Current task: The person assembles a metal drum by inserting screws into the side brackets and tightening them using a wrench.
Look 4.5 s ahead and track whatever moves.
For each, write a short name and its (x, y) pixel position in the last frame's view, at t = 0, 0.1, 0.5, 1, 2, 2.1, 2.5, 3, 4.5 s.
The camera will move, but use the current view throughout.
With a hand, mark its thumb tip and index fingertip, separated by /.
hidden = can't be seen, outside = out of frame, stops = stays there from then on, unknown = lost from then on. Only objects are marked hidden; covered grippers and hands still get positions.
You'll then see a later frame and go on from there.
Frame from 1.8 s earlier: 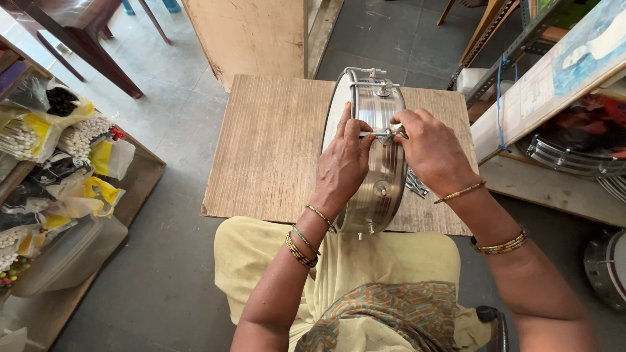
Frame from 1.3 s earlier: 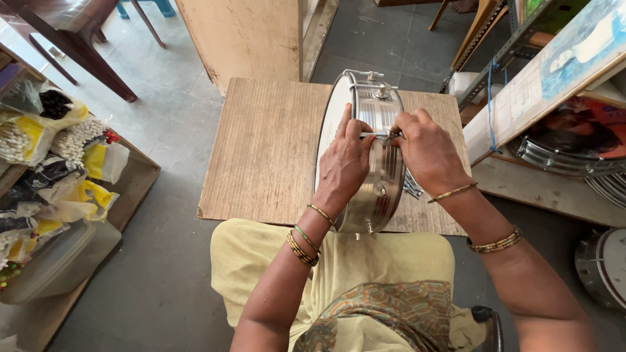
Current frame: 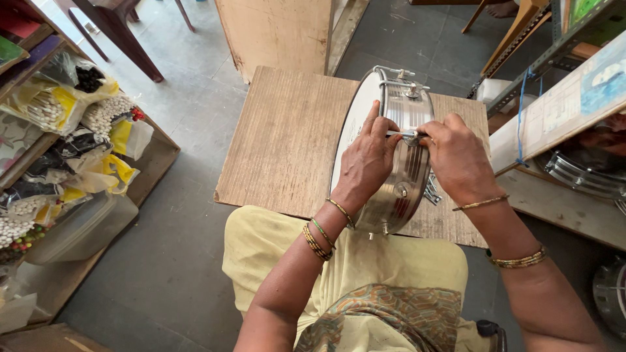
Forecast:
left hand: (400, 135)/(391, 130) (399, 135)/(391, 129) (397, 134)/(391, 127) (397, 133)/(390, 128) (396, 134)/(387, 128) (395, 134)/(386, 129) (392, 133)/(385, 128) (393, 132)/(385, 127) (380, 132)/(372, 123)

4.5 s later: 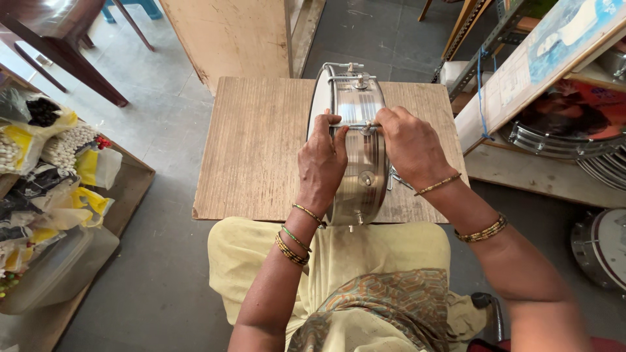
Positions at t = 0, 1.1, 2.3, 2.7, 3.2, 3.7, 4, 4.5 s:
chrome snare drum: (349, 146) (351, 144) (346, 149) (334, 137) (345, 142) (348, 151) (352, 173) (325, 198)
hooked metal tension bolt: (352, 127) (348, 127) (313, 123) (433, 105) (413, 166) hidden hidden hidden
left hand: (344, 127)/(335, 119) (334, 128)/(329, 123) (305, 129)/(304, 114) (316, 110)/(289, 81) (324, 84)/(326, 81) (325, 97)/(324, 90) (333, 162)/(323, 129) (348, 240)/(338, 227)
right hand: (380, 126)/(381, 122) (375, 133)/(375, 120) (320, 121)/(320, 112) (429, 100)/(431, 93) (418, 171)/(417, 164) (370, 217)/(366, 219) (368, 217)/(360, 225) (366, 218)/(356, 224)

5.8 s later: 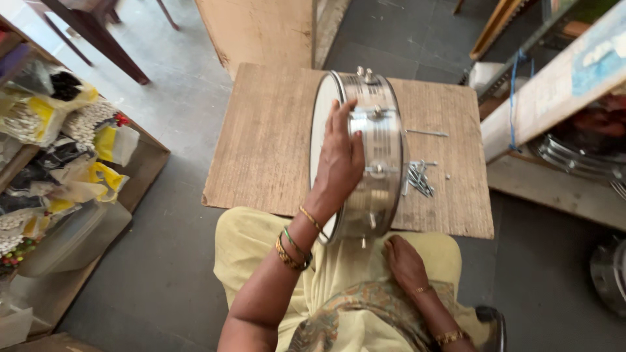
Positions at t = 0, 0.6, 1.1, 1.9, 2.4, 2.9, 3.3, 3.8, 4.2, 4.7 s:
chrome snare drum: (358, 156) (364, 155) (372, 150) (374, 154) (375, 153) (380, 148) (381, 148) (389, 147) (386, 147) (382, 151)
steel wrench: hidden (416, 241) (433, 147) (415, 135) (438, 149) (417, 130) (457, 164) (438, 120) (432, 211) (443, 167)
small metal nut: (388, 171) (388, 171) (406, 168) (406, 171) (412, 169) stops
left hand: (355, 134)/(353, 102) (359, 125)/(362, 88) (371, 126)/(379, 97) (374, 128)/(380, 97) (372, 125)/(377, 94) (380, 123)/(388, 92) (381, 121)/(389, 91) (389, 123)/(399, 94) (387, 117)/(399, 89) (382, 120)/(390, 89)
right hand: (388, 243)/(390, 242) (418, 219)/(417, 216) (452, 106)/(449, 107) (409, 119)/(414, 117) (459, 119)/(457, 113) (408, 133)/(412, 128) (457, 161)/(464, 154) (431, 113)/(428, 107) (414, 214)/(418, 211) (445, 159)/(432, 156)

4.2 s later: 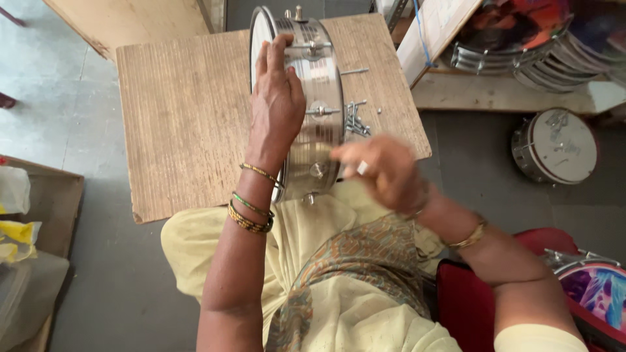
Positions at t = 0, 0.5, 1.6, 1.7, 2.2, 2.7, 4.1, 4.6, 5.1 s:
chrome snare drum: (298, 104) (296, 109) (290, 116) (290, 116) (287, 119) (294, 118) (290, 117) (293, 116) (285, 121)
steel wrench: (356, 156) (358, 107) hidden hidden hidden hidden hidden hidden hidden
left hand: (288, 70)/(289, 34) (285, 75)/(280, 37) (282, 76)/(274, 41) (282, 75)/(274, 41) (280, 73)/(273, 41) (284, 78)/(278, 43) (284, 76)/(276, 41) stops
right hand: (341, 165)/(343, 161) (358, 99)/(345, 100) (325, 122)/(323, 104) (327, 122)/(322, 107) (335, 138)/(321, 97) (326, 121)/(327, 111) (325, 121)/(330, 106) stops

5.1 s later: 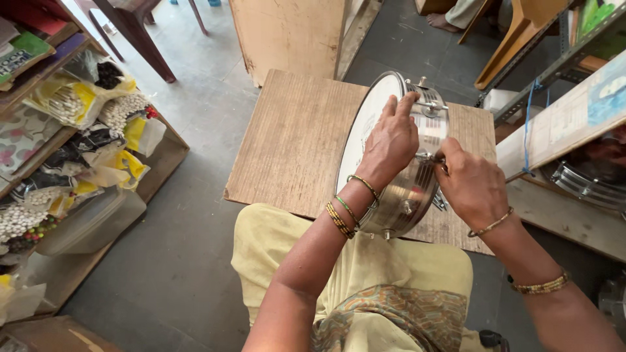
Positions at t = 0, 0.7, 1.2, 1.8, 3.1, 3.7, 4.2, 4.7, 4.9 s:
left hand: (411, 120)/(415, 92) (413, 121)/(417, 94) (416, 118)/(421, 91) (396, 115)/(403, 90) (401, 116)/(409, 88) (403, 117)/(410, 91) stops
right hand: (434, 165)/(441, 156) (436, 165)/(441, 151) (432, 179)/(440, 171) (431, 197)/(440, 154) (433, 182)/(437, 147) (438, 166)/(432, 151) (440, 163)/(438, 153) stops

